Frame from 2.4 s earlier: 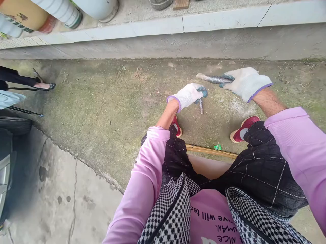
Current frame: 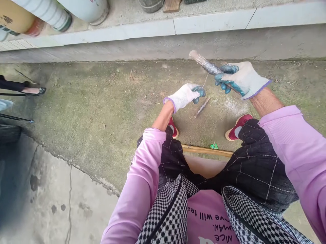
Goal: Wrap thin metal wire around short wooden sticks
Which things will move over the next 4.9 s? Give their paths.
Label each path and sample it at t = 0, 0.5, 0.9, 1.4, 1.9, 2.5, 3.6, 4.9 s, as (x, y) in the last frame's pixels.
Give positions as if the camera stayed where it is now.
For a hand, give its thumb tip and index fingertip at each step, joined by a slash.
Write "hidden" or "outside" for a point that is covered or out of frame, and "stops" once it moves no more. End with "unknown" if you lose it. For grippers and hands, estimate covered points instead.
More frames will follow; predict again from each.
thick wooden stick wound with wire: (213, 70) (209, 91) (213, 99) (218, 59) (213, 80) (212, 102) (211, 96) (209, 92)
left hand: (204, 97)/(203, 97) (194, 93)/(196, 96) (201, 91)/(200, 89) (203, 81)/(202, 84) (202, 99)/(203, 101) (200, 94)/(199, 94) (195, 92)/(198, 92) (199, 95)/(199, 99)
right hand: (211, 79)/(216, 76) (214, 97)/(215, 95) (219, 108)/(219, 104) (212, 73)/(219, 72) (216, 87)/(218, 85) (216, 110)/(216, 106) (216, 101)/(216, 101) (214, 96)/(215, 95)

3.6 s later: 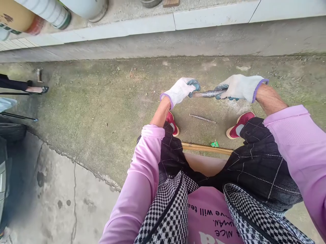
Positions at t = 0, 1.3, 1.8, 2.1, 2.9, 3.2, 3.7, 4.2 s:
thick wooden stick wound with wire: (212, 94) (210, 90) (215, 98) (223, 83) (231, 79) (226, 86) (227, 89) (224, 74)
left hand: (195, 89)/(198, 90) (199, 92)/(200, 96) (204, 90)/(204, 91) (214, 85)/(214, 86) (217, 84)/(218, 85) (211, 79)/(208, 82) (216, 81)/(213, 81) (214, 82)/(210, 84)
right hand: (217, 99)/(217, 98) (215, 93)/(217, 92) (220, 106)/(217, 103) (223, 92)/(222, 89) (229, 88)/(233, 86) (227, 92)/(227, 90) (232, 98)/(227, 95) (223, 84)/(223, 81)

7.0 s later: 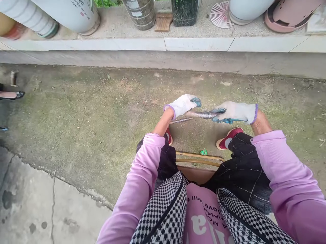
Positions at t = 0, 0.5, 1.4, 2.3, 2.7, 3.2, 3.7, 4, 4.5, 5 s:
thick wooden stick wound with wire: (206, 115) (218, 86) (205, 111) (212, 91) (203, 114) (212, 92) (213, 86) (210, 100) (206, 106) (206, 93)
thin wooden stick wound with wire: (181, 121) (181, 121) (181, 121) (181, 121) (181, 121) (181, 121) (191, 120) (184, 119) (179, 115) (194, 121)
left hand: (197, 105)/(199, 108) (200, 107)/(204, 109) (196, 96)/(194, 97) (198, 107)/(200, 111) (192, 105)/(195, 107) (198, 106)/(202, 108) (199, 109)/(202, 112) (195, 106)/(196, 109) (196, 103)/(198, 103) (197, 112)/(202, 114)
right hand: (210, 124)/(212, 121) (211, 95)/(218, 93) (209, 120)/(210, 116) (212, 99)/(212, 96) (208, 121)/(211, 119) (210, 104)/(212, 100) (210, 95)/(214, 94) (211, 107)/(211, 105) (208, 117)/(211, 113) (205, 101)/(206, 98)

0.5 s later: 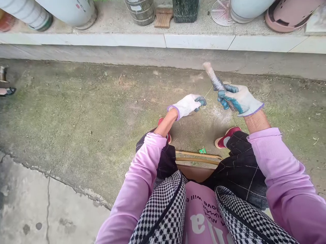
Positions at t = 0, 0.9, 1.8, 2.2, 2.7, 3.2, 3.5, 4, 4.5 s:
thick wooden stick wound with wire: (218, 85) (205, 109) (212, 90) (203, 112) (212, 90) (213, 85) (209, 99) (206, 104) (206, 91)
thin wooden stick wound with wire: (178, 123) (178, 123) (178, 123) (178, 123) (178, 123) (191, 118) (184, 118) (179, 113) (194, 120)
left hand: (200, 106)/(204, 108) (196, 94)/(194, 95) (198, 105)/(200, 109) (192, 103)/(195, 106) (198, 105)/(202, 106) (199, 108)/(202, 111) (195, 105)/(196, 108) (196, 101)/(198, 101) (197, 111)/(202, 112)
right hand: (212, 93)/(218, 92) (209, 118)/(209, 115) (212, 98)/(212, 95) (208, 120)/(211, 118) (210, 103)/(213, 98) (210, 94)/(213, 92) (210, 106)/(210, 104) (208, 116)/(211, 112) (205, 100)/(206, 97)

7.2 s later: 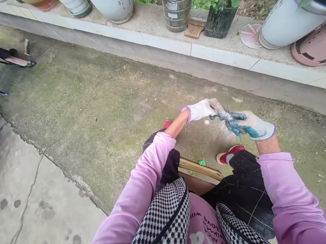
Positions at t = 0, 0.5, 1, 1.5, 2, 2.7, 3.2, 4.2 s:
thick wooden stick wound with wire: (224, 115) (242, 98) (260, 89) (283, 88) (287, 88) (284, 96) (298, 94) (313, 90)
thin wooden stick wound with wire: (207, 121) (213, 123) (212, 124) (222, 105) (217, 108) (211, 89) (212, 86) (199, 93)
left hand: (216, 116)/(217, 116) (224, 112)/(224, 113) (233, 104)/(231, 117) (219, 116)/(219, 107) (211, 114)/(212, 108) (218, 96)/(211, 88) (217, 86)/(213, 83) (201, 75)/(205, 79)
right hand: (224, 126)/(229, 125) (234, 107)/(238, 106) (250, 98)/(248, 98) (275, 96)/(268, 95) (282, 102)/(265, 100) (279, 112)/(260, 109) (291, 113)/(269, 111) (301, 101)/(295, 102)

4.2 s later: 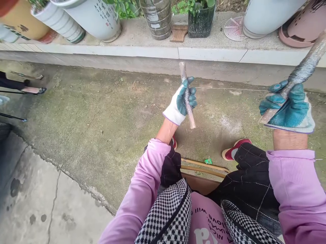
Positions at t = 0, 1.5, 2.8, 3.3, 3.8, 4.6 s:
thick wooden stick wound with wire: (301, 73) hidden (220, 94) (213, 131) (224, 103) (212, 108)
thin wooden stick wound with wire: (187, 95) (212, 116) stops
left hand: (188, 76)/(193, 79) (169, 83)/(165, 80) (216, 105)/(213, 106) unknown

